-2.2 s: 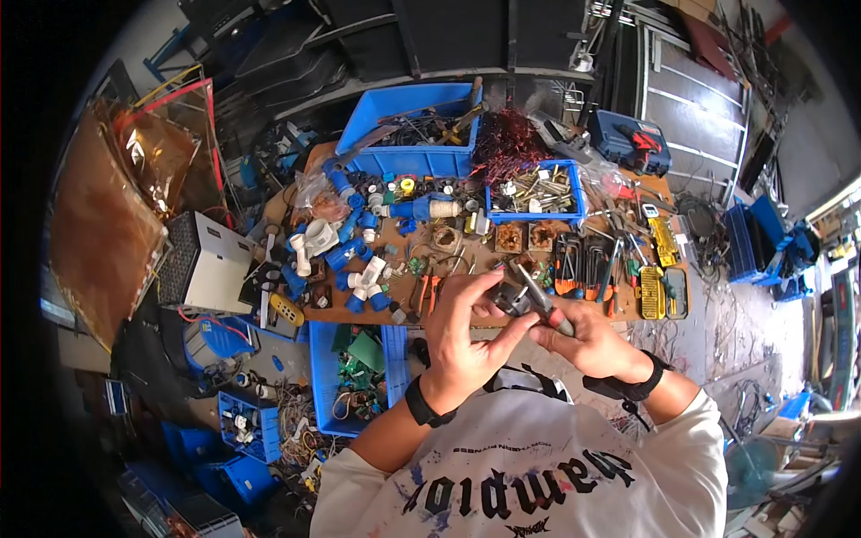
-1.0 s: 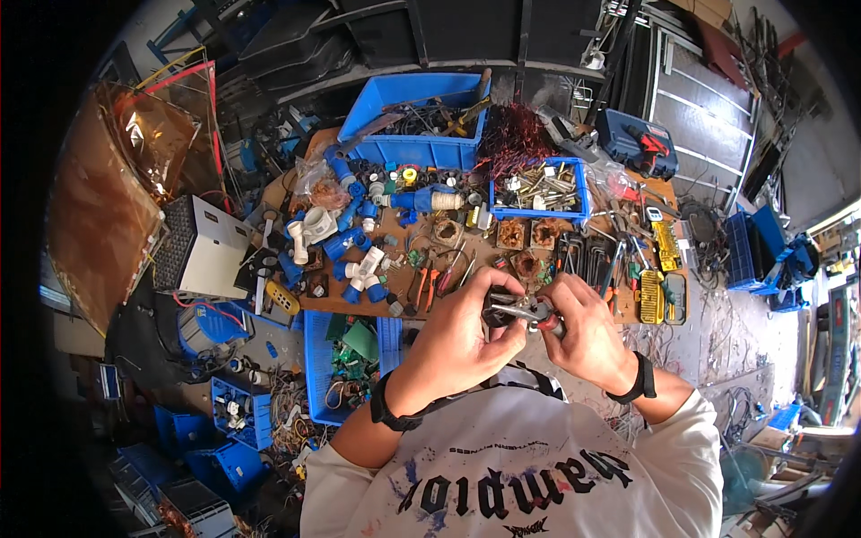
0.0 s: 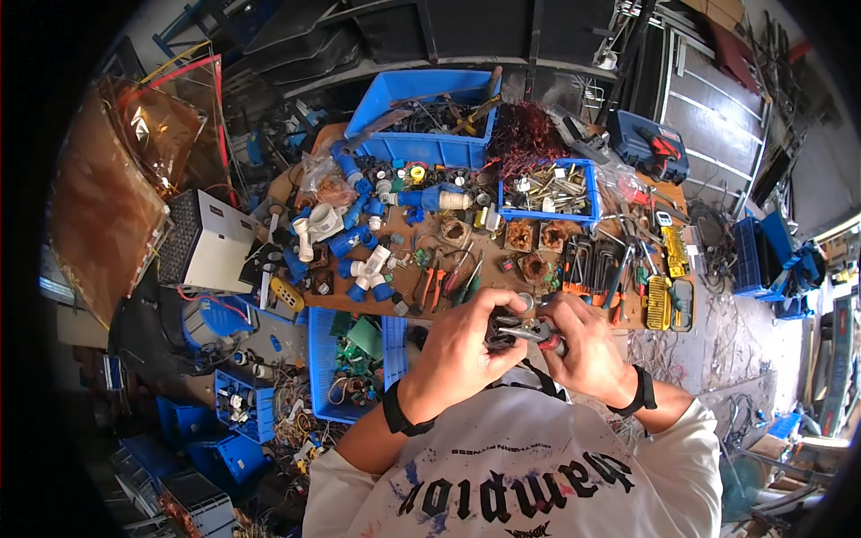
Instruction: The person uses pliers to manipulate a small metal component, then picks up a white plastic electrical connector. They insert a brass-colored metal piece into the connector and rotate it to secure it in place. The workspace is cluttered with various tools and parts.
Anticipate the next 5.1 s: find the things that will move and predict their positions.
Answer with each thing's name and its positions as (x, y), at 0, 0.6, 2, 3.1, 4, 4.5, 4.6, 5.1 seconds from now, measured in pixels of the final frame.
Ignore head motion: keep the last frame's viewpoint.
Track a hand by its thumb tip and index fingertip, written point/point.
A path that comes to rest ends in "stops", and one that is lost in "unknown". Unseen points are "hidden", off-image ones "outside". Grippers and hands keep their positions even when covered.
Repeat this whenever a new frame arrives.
red and grey needle-nose pliers: (540, 332) (524, 315) (355, 257) (366, 260) (350, 287) (343, 282) (341, 294) (348, 281)
round black connector insert: (500, 331) (432, 308) (313, 236) (311, 237) (304, 230) stops
metal contact pin: hidden (447, 305) (321, 238) hidden hidden hidden hidden hidden
left hand: (519, 338)/(516, 302) (460, 304)/(439, 286) (329, 242)/(320, 217) (326, 244)/(320, 222) (317, 245)/(308, 208) (314, 241)/(303, 203) (313, 241)/(301, 202) (317, 240)/(309, 203)
right hand: (544, 345)/(545, 319) (514, 343)/(521, 319) (353, 273)/(362, 260) (343, 281)/(361, 273) (339, 300)/(344, 273) (342, 297)/(342, 268) (340, 297)/(335, 265) (345, 296)/(348, 275)

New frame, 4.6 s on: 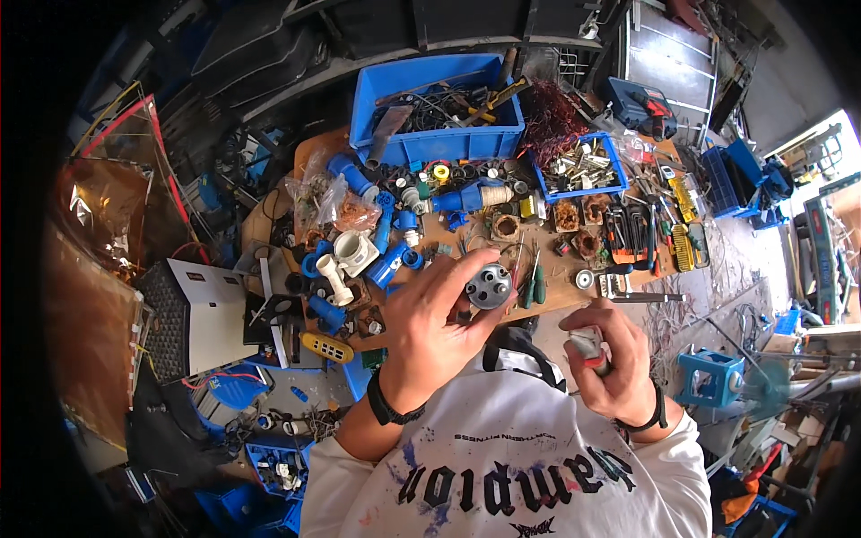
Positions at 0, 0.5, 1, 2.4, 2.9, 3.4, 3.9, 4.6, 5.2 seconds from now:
red and grey needle-nose pliers: (588, 347) (559, 328) (570, 307) (528, 305) (556, 280) (563, 269) (574, 288) (650, 273) (663, 281)
round black connector insert: (488, 285) (487, 284) (476, 284) (478, 282) (497, 269) (528, 264) (531, 284) (639, 291) (642, 294)
metal contact pin: hidden hidden hidden hidden (512, 265) (540, 253) (552, 282) (636, 279) (650, 286)
left hand: (504, 297)/(492, 250) (498, 293)/(489, 249) (502, 297)/(477, 251) (503, 296)/(474, 250) (517, 280)/(491, 242) (519, 281)/(507, 257) (501, 256)/(559, 270) (614, 277)/(643, 291) (615, 279)/(662, 304)
right hand: (572, 349)/(568, 319) (560, 346)/(557, 321) (558, 342)/(543, 328) (525, 334)/(529, 322) (537, 305)/(552, 291) (556, 285)/(560, 261) (580, 300)/(581, 282) (659, 277)/(654, 264) (668, 287)/(670, 273)

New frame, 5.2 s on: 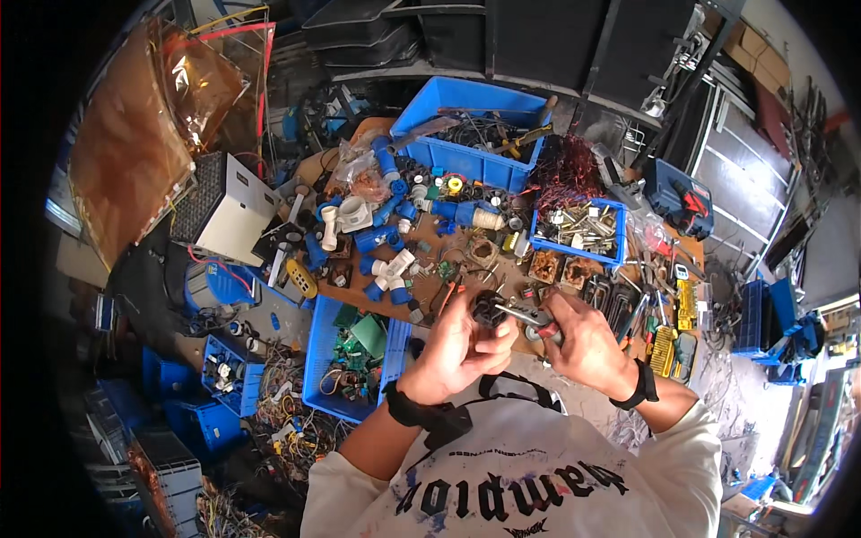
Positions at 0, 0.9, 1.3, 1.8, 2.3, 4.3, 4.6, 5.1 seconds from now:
red and grey needle-nose pliers: (541, 321) (566, 312) (572, 317) (568, 307) (574, 302) (580, 307) (575, 309) (571, 312)
round black connector insert: (487, 308) (522, 295) (536, 301) (536, 303) (546, 293) (543, 304) (539, 296) (543, 293)
metal contact pin: (511, 312) (544, 300) (552, 303) hidden hidden hidden hidden hidden
left hand: (465, 281)/(506, 329) (497, 282)/(532, 298) (545, 322)/(524, 279) (546, 331)/(531, 281) (520, 279)/(555, 304) (515, 291)/(555, 313) (558, 308)/(542, 284) (563, 314)/(537, 263)
right hand: (547, 332)/(551, 315) (570, 328)/(572, 305) (574, 331)/(579, 312) (571, 328)/(577, 311) (577, 324)/(581, 300) (579, 328)/(582, 304) (576, 326)/(581, 306) (571, 336)/(575, 315)

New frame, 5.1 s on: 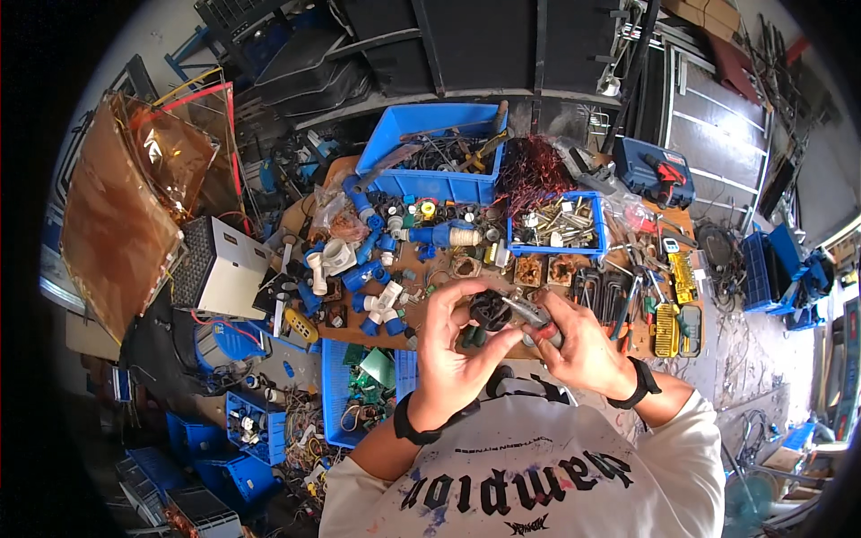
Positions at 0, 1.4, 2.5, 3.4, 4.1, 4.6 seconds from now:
red and grey needle-nose pliers: (537, 319) (537, 332) (536, 333) (547, 331) (546, 340) (525, 331)
round black connector insert: (490, 311) (489, 329) (485, 329) (491, 333) (506, 343) (464, 341)
left hand: (512, 327)/(481, 282) (505, 349)/(491, 306) (456, 314)/(501, 309) (467, 323)/(512, 317) (495, 352)/(514, 323) (475, 357)/(467, 314)

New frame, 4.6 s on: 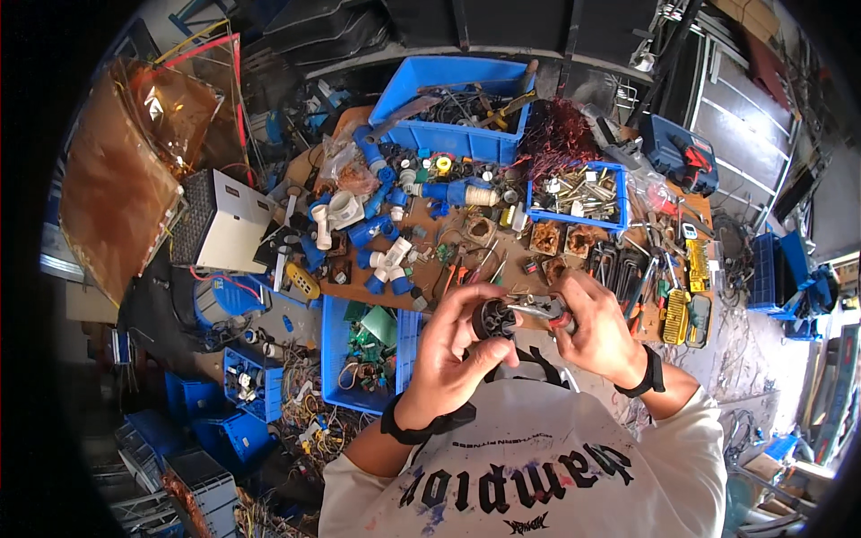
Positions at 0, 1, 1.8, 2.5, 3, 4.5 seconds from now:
red and grey needle-nose pliers: (553, 309) (418, 261) (423, 264) (425, 277) (381, 306) (403, 271)
round black connector insert: (494, 320) (352, 241) (349, 233) (349, 262) (346, 261) (358, 248)
metal contact pin: (526, 309) (384, 246) (383, 253) (389, 250) hidden (377, 243)
left hand: (507, 342)/(496, 288) (340, 244)/(367, 226) (348, 197)/(342, 260) (324, 252)/(358, 293) (354, 290)/(326, 234) (365, 269)/(360, 225)
right hand: (558, 326)/(559, 300) (429, 272)/(422, 251) (434, 275)/(428, 249) (403, 295)/(411, 286) (360, 319)/(365, 323) (399, 287)/(409, 267)

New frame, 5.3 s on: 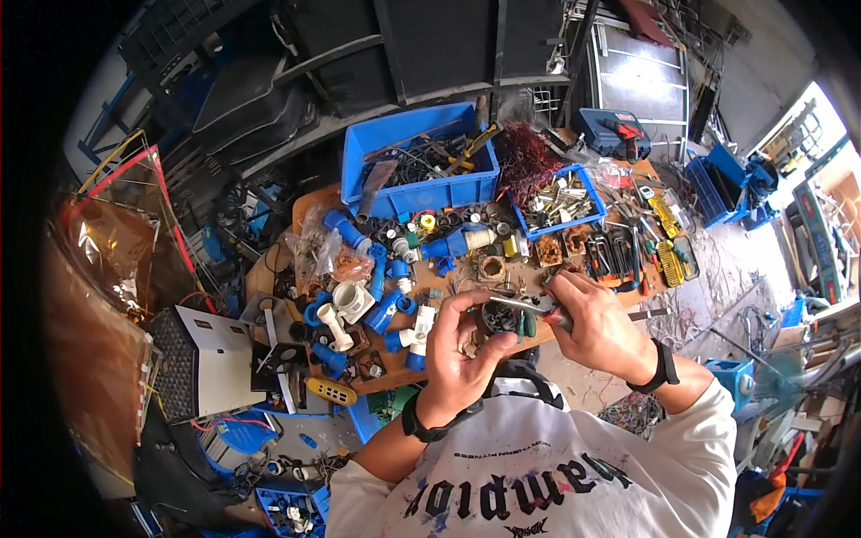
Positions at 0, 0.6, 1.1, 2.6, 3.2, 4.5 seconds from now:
red and grey needle-nose pliers: (545, 308) (563, 306) (578, 305) (660, 311) (716, 281) (723, 287)
round black connector insert: (500, 317) (485, 319) (469, 333) hidden hidden hidden
metal contact pin: (509, 301) (535, 293) (561, 294) (646, 300) (666, 240) (675, 254)
left hand: (500, 331)/(492, 293) (458, 308)/(500, 304) (465, 356)/(461, 307) (651, 300)/(647, 298) (661, 241)/(671, 244) (678, 259)/(674, 249)
right hand: (554, 321)/(558, 301) (563, 321)/(567, 298) (557, 332)/(566, 331) (663, 325)/(661, 302) (708, 305)/(702, 289) (714, 301)/(707, 294)

